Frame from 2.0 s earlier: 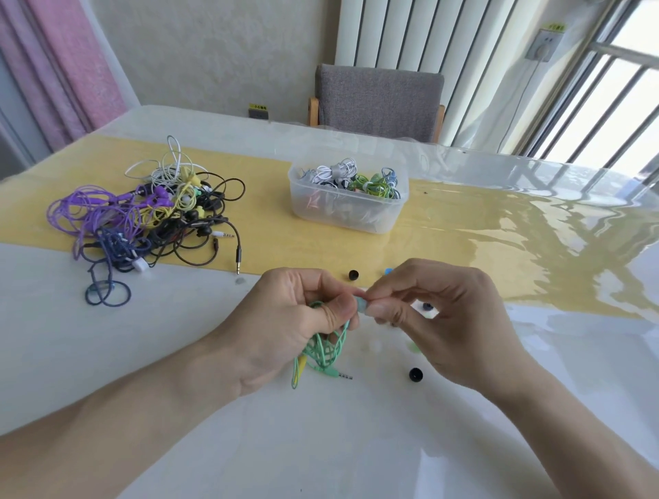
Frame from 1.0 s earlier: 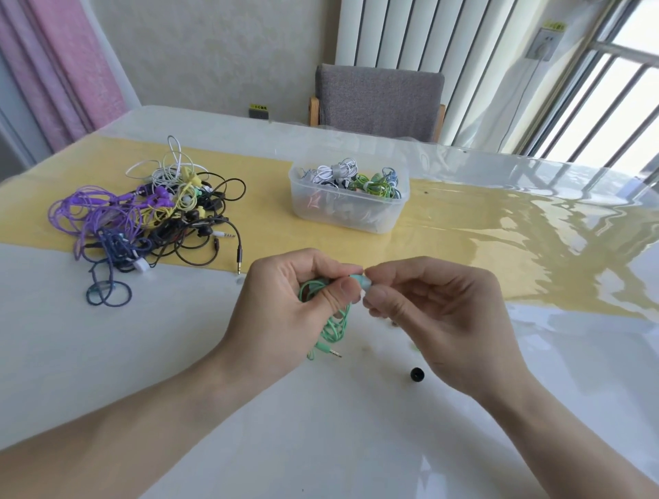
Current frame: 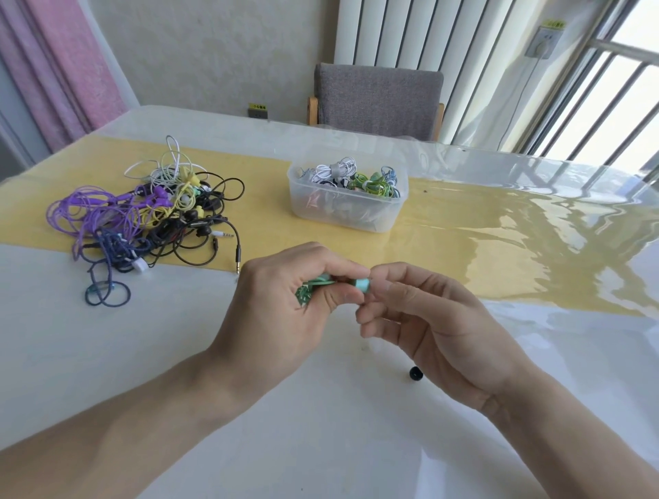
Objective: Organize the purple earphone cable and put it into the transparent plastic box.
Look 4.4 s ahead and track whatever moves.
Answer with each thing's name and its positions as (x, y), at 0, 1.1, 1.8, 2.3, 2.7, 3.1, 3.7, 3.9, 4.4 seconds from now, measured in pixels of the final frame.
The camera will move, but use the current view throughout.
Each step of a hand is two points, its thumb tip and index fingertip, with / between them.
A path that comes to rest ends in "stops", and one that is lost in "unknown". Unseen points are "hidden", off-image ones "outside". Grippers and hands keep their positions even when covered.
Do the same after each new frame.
green earphones: (317, 288) (323, 294) (329, 295) (328, 264) (360, 143) (354, 154) (347, 168) stops
left hand: (359, 280)/(361, 270) (361, 283)/(357, 271) (329, 259)/(354, 248) (315, 232)/(338, 235) (318, 190)/(313, 162) (207, 199)/(196, 180) (195, 203)/(199, 219) (183, 202)/(195, 205) (133, 239)/(114, 230)
right hand: (366, 290)/(363, 292) (370, 293)/(366, 283) (321, 329)/(352, 255) (335, 264)/(325, 241) (362, 130)/(358, 133) (359, 172)/(372, 175) (297, 160)/(284, 166) (192, 240)/(198, 202) (182, 274)/(190, 235)

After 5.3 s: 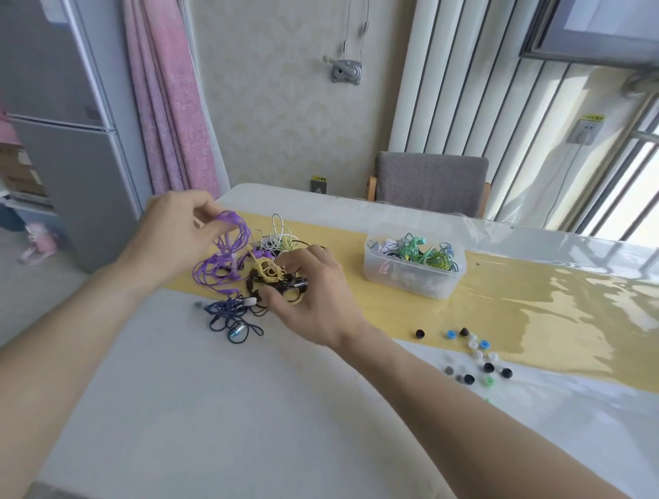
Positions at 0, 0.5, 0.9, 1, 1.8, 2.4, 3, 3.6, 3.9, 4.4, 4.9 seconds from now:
purple earphones: (224, 245) (307, 236) (352, 242) (360, 257) (359, 319) (378, 303) (400, 327) (392, 349) (384, 359) (388, 361) (388, 364)
translucent white ear tip: (447, 399) (447, 399) (447, 399) (447, 399) (447, 399) (447, 399) (447, 399) (443, 414) (442, 378) (442, 317) (436, 317)
left hand: (235, 225)/(228, 225) (310, 231)/(298, 215) (354, 230)/(357, 233) (362, 250)/(370, 254) (357, 295)/(375, 289) (364, 301)/(371, 291) (436, 341)/(440, 309) (419, 320)/(418, 328) (417, 324)/(419, 334) (419, 316)/(421, 328) (411, 314)/(416, 329)
right hand: (262, 289)/(275, 266) (296, 265)/(326, 238) (354, 284)/(358, 282) (372, 294)/(373, 289) (390, 329)/(397, 331) (414, 326)/(407, 315) (434, 333)/(426, 326) (435, 419)/(436, 405) (439, 345)/(438, 344) (450, 326)/(437, 311) (440, 323)/(430, 314)

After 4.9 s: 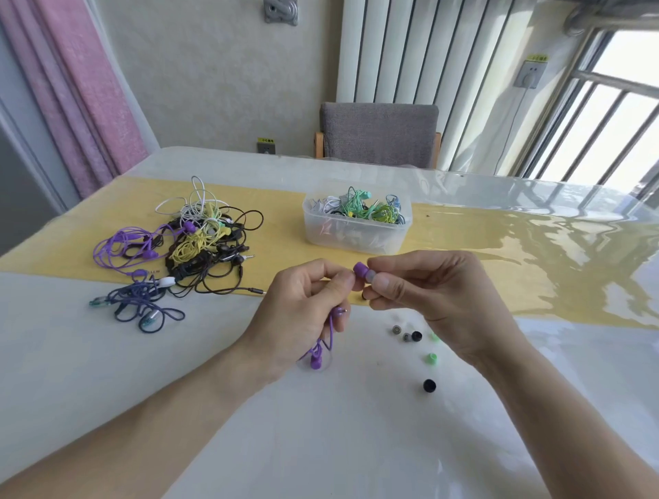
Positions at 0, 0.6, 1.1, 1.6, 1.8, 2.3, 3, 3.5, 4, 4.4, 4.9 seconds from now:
purple earphones: (323, 334) (337, 324) (344, 322) (344, 334) (344, 341) (338, 337) (341, 340) (344, 337) (345, 322) (340, 342) (336, 337)
translucent white ear tip: (371, 276) (364, 279) hidden hidden hidden (363, 283) (365, 290) (373, 297) (368, 291) (363, 286) (358, 280)
left hand: (348, 275)/(354, 291) (354, 274)/(355, 300) (352, 279)/(342, 296) (354, 281)/(338, 302) (352, 288)/(340, 310) (361, 285)/(349, 315) (362, 293)/(350, 322) (373, 299)/(348, 324) (374, 293)/(343, 317) (366, 287)/(353, 319) (354, 277)/(348, 311)
right hand: (377, 282)/(367, 272) (367, 284)/(364, 275) (362, 285)/(360, 277) (359, 284)/(362, 284) (359, 289)/(359, 290) (376, 283)/(358, 287) (374, 283)/(361, 290) (373, 286)/(369, 302) (364, 286)/(362, 299) (363, 282)/(359, 295) (358, 289)/(353, 284)

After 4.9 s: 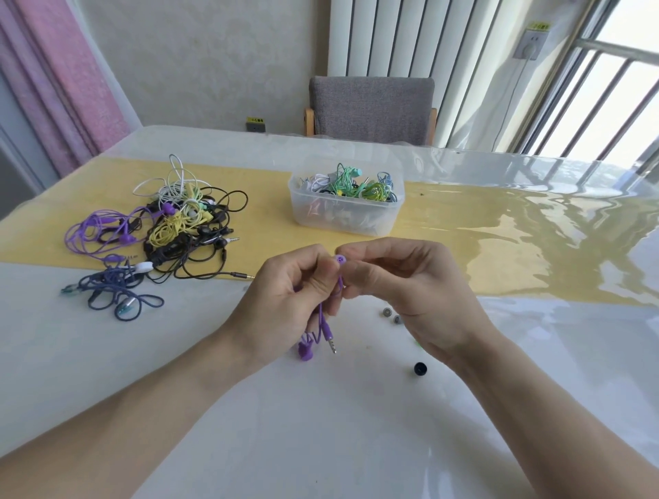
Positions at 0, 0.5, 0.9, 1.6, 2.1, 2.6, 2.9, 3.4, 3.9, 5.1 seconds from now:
purple earphones: (321, 321) (321, 323) (319, 326) (292, 282) (316, 313) (344, 341) (350, 347) (361, 350) (359, 346) (364, 344)
translucent white ear tip: hidden hidden hidden (435, 291) (435, 291) (435, 291) (435, 291) (435, 291) (439, 289) (390, 298)
left hand: (339, 258)/(333, 294) (339, 258)/(334, 293) (342, 253)/(352, 294) (292, 233)/(293, 245) (306, 241)/(303, 242) (365, 289)/(361, 288) (375, 313)/(375, 298) (381, 309)/(383, 309) (376, 301)/(381, 296) (383, 298)/(376, 290)
right hand: (344, 271)/(339, 265) (345, 273)/(340, 265) (350, 262)/(345, 267) (303, 329)/(322, 278) (352, 304)/(338, 282) (364, 297)/(362, 291) (423, 262)/(410, 253) (458, 285)/(441, 285) (444, 288)/(441, 295) (395, 320)/(395, 292)

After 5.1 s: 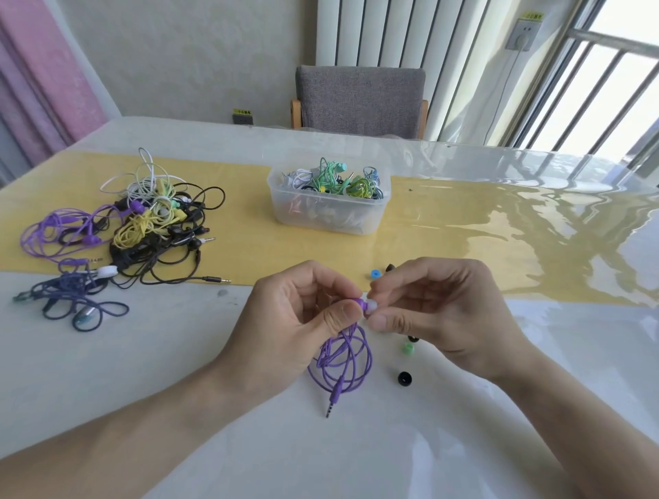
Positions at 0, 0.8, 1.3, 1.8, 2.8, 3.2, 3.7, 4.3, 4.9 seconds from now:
purple earphones: (342, 356) (340, 359) (339, 354) (347, 354) (352, 357) (346, 342) (345, 351) (351, 368) (343, 354)
translucent white ear tip: (371, 306) (360, 311) (359, 304) (357, 298) (360, 305) (360, 297) (360, 313) (357, 306) (355, 297)
left hand: (363, 305)/(357, 296) (350, 309)/(348, 306) (359, 305)/(350, 300) (348, 304)/(350, 294) (352, 310)/(353, 298) (355, 302)/(355, 291) (349, 308)/(359, 304) (353, 308)/(365, 307) (348, 298)/(354, 288)
right hand: (376, 329)/(377, 298) (367, 310)/(358, 303) (366, 305)/(359, 295) (370, 305)/(362, 292) (366, 305)/(364, 294) (374, 311)/(363, 295) (372, 327)/(368, 303) (362, 306)/(365, 299) (363, 303)/(360, 295)

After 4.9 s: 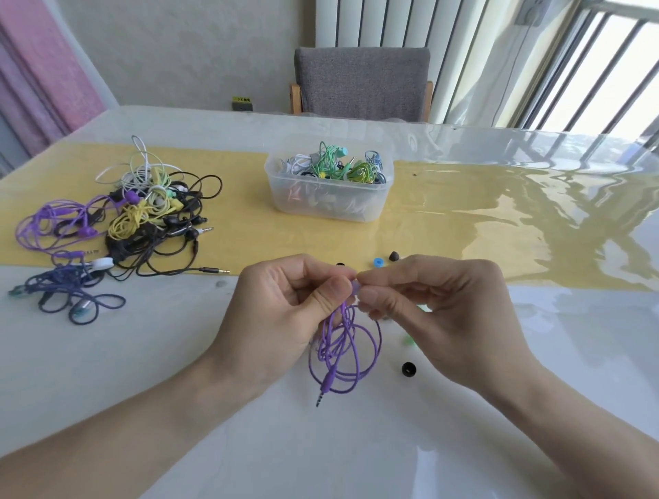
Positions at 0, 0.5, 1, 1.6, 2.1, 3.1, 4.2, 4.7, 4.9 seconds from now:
purple earphones: (343, 346) (339, 340) (338, 345) (339, 343) (340, 343) (359, 327) (359, 345) stops
left hand: (348, 287)/(354, 277) (347, 281)/(351, 278) (344, 281)/(353, 276) (344, 284)/(351, 286) (342, 275)/(351, 270) (351, 290)/(359, 270) (361, 295)/(362, 285) (363, 293)/(364, 283) (368, 294)/(368, 286)
right hand: (363, 293)/(360, 283) (370, 288)/(361, 286) (363, 295)/(358, 294) (362, 301)/(349, 306) (351, 287)/(350, 273) (366, 289)/(370, 280) (362, 307)/(364, 300) (370, 300)/(371, 297) (364, 310)/(378, 300)

